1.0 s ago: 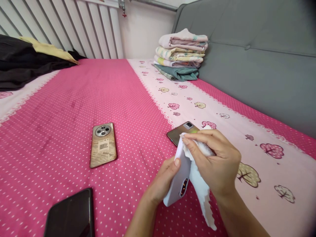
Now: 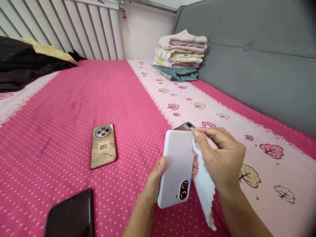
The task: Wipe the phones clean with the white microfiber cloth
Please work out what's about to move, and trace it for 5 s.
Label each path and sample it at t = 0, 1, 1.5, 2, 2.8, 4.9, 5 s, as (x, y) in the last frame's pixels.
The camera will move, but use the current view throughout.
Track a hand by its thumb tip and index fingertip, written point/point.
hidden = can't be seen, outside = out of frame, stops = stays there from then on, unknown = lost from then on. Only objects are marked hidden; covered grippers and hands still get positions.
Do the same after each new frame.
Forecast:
lavender phone: (177, 169) (165, 162) (159, 158) (149, 155) (136, 155) (174, 157) (175, 159)
white microfiber cloth with scalloped edge: (204, 181) (196, 186) (193, 191) (190, 195) (178, 197) (185, 186) (186, 185)
left hand: (166, 155)/(193, 157) (150, 147)/(169, 143) (142, 145)/(167, 140) (131, 147)/(152, 135) (117, 151)/(134, 138) (181, 185)/(160, 146) (189, 188)/(167, 146)
right hand: (198, 134)/(197, 130) (181, 144)/(179, 146) (176, 149)/(173, 153) (172, 155)/(172, 164) (163, 166)/(157, 157) (185, 171)/(185, 167) (187, 170)/(186, 169)

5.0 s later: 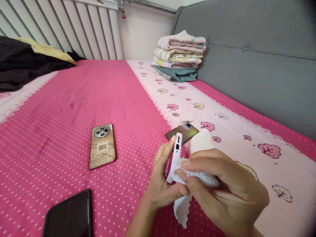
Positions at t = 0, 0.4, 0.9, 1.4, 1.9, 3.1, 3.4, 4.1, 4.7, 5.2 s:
lavender phone: (174, 159) (183, 174) (172, 163) (157, 163) (151, 162) (158, 164) (161, 165) (161, 162) (166, 150) (156, 154)
white microfiber cloth with scalloped edge: (185, 184) (192, 175) (186, 181) (178, 182) (177, 187) (179, 182) (181, 183) (175, 183) (173, 194) (177, 194)
left hand: (188, 187)/(166, 146) (200, 197)/(185, 144) (181, 173)/(182, 149) (154, 159)/(159, 145) (140, 156)/(146, 143) (156, 161)/(162, 145) (157, 163)/(166, 139) (149, 146)/(180, 151) (147, 148)/(174, 166) (138, 144)/(166, 155)
right hand: (185, 170)/(185, 168) (197, 154)/(195, 151) (185, 146)/(183, 138) (175, 152)/(170, 138) (171, 158)/(163, 149) (178, 153)/(172, 143) (180, 154)/(172, 150) (178, 153)/(169, 144) (169, 169)/(156, 167) (170, 174)/(155, 171)

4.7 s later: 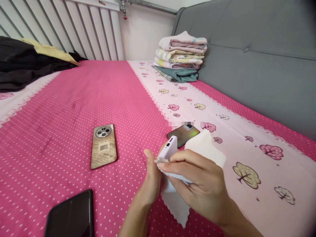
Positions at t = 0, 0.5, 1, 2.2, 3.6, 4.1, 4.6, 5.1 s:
lavender phone: (167, 151) (158, 154) hidden (151, 162) (159, 175) (165, 175) (167, 180) (169, 179)
white microfiber cloth with scalloped edge: (175, 194) (179, 195) (181, 197) (183, 197) (188, 187) (187, 174) (185, 195) (186, 176)
left hand: (148, 148)/(175, 167) (140, 144)/(167, 155) unknown
right hand: (171, 169)/(158, 167) (172, 174)/(157, 171) (176, 177)/(161, 175) (182, 176)/(171, 182) (180, 161)/(172, 159) (184, 149)/(179, 140) (175, 168)/(164, 166) (183, 152)/(177, 146)

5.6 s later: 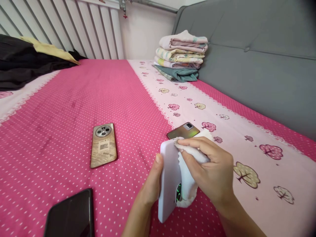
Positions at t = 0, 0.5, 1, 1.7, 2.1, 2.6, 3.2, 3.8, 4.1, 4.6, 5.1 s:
lavender phone: (169, 179) (163, 173) (168, 178) (167, 175) (169, 182) (164, 176) (164, 177) (161, 174) (161, 174) (168, 181) (163, 172)
white microfiber cloth with scalloped edge: (187, 175) (186, 198) (186, 189) (184, 202) (186, 188) (190, 188) (188, 185) (193, 196) (193, 196) (186, 182) (178, 197)
left hand: (160, 153)/(183, 152) (144, 145)/(176, 144) (155, 148)/(179, 151) (150, 145)/(184, 154) (165, 150)/(187, 158) (144, 145)/(172, 143) (146, 145)/(172, 144) (140, 144)/(169, 139) (139, 143)/(168, 138) (164, 150)/(187, 153) (153, 144)/(176, 148)
right hand: (186, 149)/(180, 144) (180, 181)/(165, 184) (182, 161)/(170, 159) (181, 191)/(163, 199) (185, 158)/(173, 156) (184, 163)/(173, 160) (187, 155)/(175, 152) (190, 172)/(176, 172) (188, 169)/(177, 170) (186, 150)/(180, 145) (169, 180)/(155, 178)

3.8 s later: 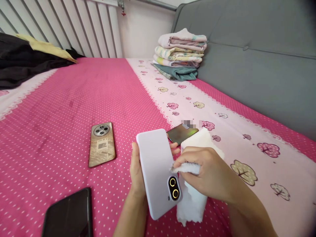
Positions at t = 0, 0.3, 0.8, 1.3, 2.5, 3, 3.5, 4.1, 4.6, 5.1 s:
lavender phone: (159, 173) (158, 173) (165, 180) (160, 171) (154, 171) (154, 172) (153, 170) (155, 171) stops
white microfiber cloth with scalloped edge: (190, 194) (190, 194) (182, 180) (175, 195) (180, 185) (179, 184) (178, 191) (177, 187) stops
left hand: (137, 142)/(167, 138) (136, 142)/(166, 137) (161, 148)/(184, 152) (151, 143)/(174, 147) (135, 143)/(165, 138) (137, 143)/(165, 140) (133, 143)/(163, 138) (139, 144)/(161, 141) (140, 145)/(160, 143) (141, 144)/(163, 145)
right hand: (187, 171)/(174, 171) (185, 168)/(174, 169) (183, 149)/(177, 143) (166, 179)/(152, 176) (173, 160)/(163, 159) (171, 155)/(167, 152) (163, 168)/(157, 165) (171, 156)/(166, 154) stops

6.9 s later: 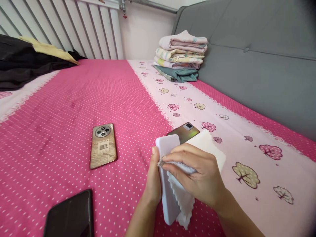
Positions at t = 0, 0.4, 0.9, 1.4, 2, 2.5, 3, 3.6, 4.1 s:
lavender phone: (167, 179) (172, 181) (171, 180) (159, 174) (155, 172) (163, 175) (172, 183) (167, 179) (157, 173)
white microfiber cloth with scalloped edge: (182, 194) (186, 185) (189, 180) (185, 186) (184, 199) (177, 197) (185, 187) (184, 183) (181, 198)
left hand: (155, 146)/(178, 148) (162, 148)/(186, 149) (155, 150)/(179, 147) (140, 145)/(168, 144) (136, 143)/(166, 141) (149, 146)/(174, 151) (165, 151)/(187, 148) (153, 148)/(176, 147) (138, 145)/(171, 145)
right hand: (168, 163)/(163, 161) (178, 150)/(174, 148) (186, 143)/(182, 140) (175, 156)/(171, 156) (167, 175)/(163, 180) (165, 168)/(159, 173) (181, 152)/(177, 151) (181, 148)/(176, 147) (164, 176)/(160, 177)

